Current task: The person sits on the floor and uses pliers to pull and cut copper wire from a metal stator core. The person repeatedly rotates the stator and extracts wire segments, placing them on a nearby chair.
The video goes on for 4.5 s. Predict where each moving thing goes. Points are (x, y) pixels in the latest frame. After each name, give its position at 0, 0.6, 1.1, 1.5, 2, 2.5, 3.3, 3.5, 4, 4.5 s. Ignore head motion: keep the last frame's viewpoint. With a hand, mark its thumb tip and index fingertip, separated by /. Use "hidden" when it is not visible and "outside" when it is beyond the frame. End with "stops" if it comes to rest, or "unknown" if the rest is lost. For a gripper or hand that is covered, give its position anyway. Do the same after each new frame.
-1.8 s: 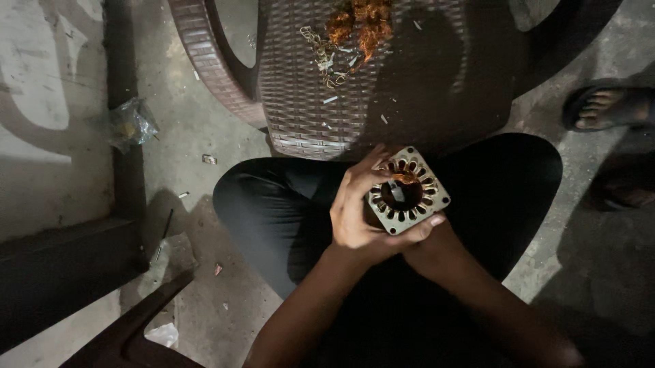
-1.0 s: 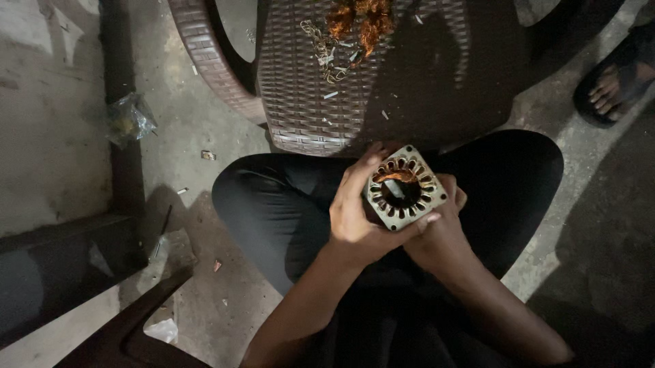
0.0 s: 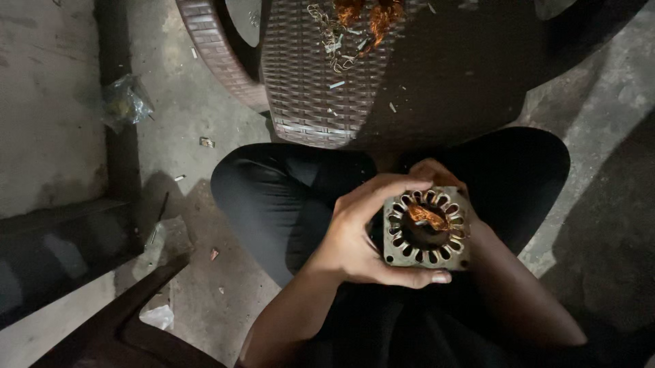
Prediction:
square metal stator core with copper winding: (426, 228) (430, 206) (416, 195) (415, 191) (420, 193) (427, 201) (431, 218) (429, 218) (424, 213) (412, 207)
left hand: (438, 279)/(426, 188) (452, 252)/(418, 172) (455, 234)/(391, 164) (453, 225)/(386, 166) (455, 230)/(392, 161) (459, 242)/(406, 167) (455, 269)/(429, 179) (453, 270)/(432, 181) (440, 266)/(415, 167) (442, 265)/(399, 153)
right hand: (444, 178)/(416, 173) (433, 169)/(404, 172) (382, 219)/(382, 192) (385, 204)/(391, 174) (405, 187)/(407, 165) (419, 177)/(413, 156) (454, 173)/(426, 176) (442, 188)/(423, 176) (409, 216)/(411, 197) (399, 226)/(405, 192)

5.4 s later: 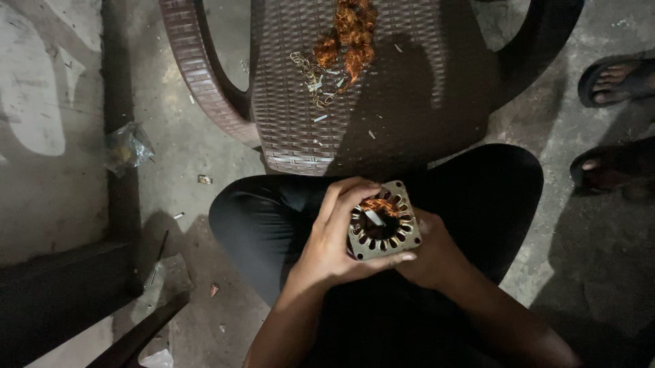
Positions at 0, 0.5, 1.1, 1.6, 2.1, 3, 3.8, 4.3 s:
square metal stator core with copper winding: (383, 221) (381, 222) (383, 220) (383, 219) (384, 220) (385, 209) (393, 218) (388, 243)
left hand: (412, 259)/(375, 186) (408, 256)/(376, 190) (410, 256)/(383, 189) (411, 254)/(381, 191) (411, 255)/(385, 192) (407, 237)/(369, 190) (422, 252)/(378, 190) (389, 269)/(374, 209)
right hand: (380, 247)/(379, 224) (379, 243)/(378, 222) (379, 241)/(379, 218) (377, 241)/(377, 214) (380, 241)/(379, 216) (382, 235)/(383, 207) (375, 244)/(376, 220) (375, 250)/(376, 224)

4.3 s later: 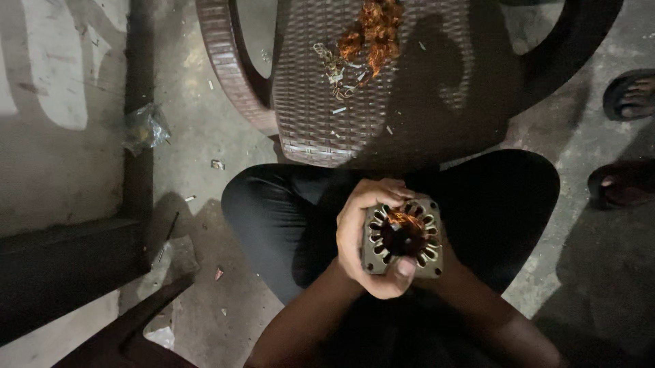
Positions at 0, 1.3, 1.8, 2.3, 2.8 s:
square metal stator core with copper winding: (403, 236) (396, 220) (401, 222) (395, 215) (400, 215)
left hand: (407, 260)/(396, 198) (428, 276)/(381, 195) (431, 272)/(384, 200) (431, 262)/(383, 198) (431, 254)/(388, 183)
right hand: (388, 244)/(390, 218) (402, 268)/(390, 252) (394, 263)/(388, 252) (390, 254)/(387, 241) (387, 231)/(398, 204)

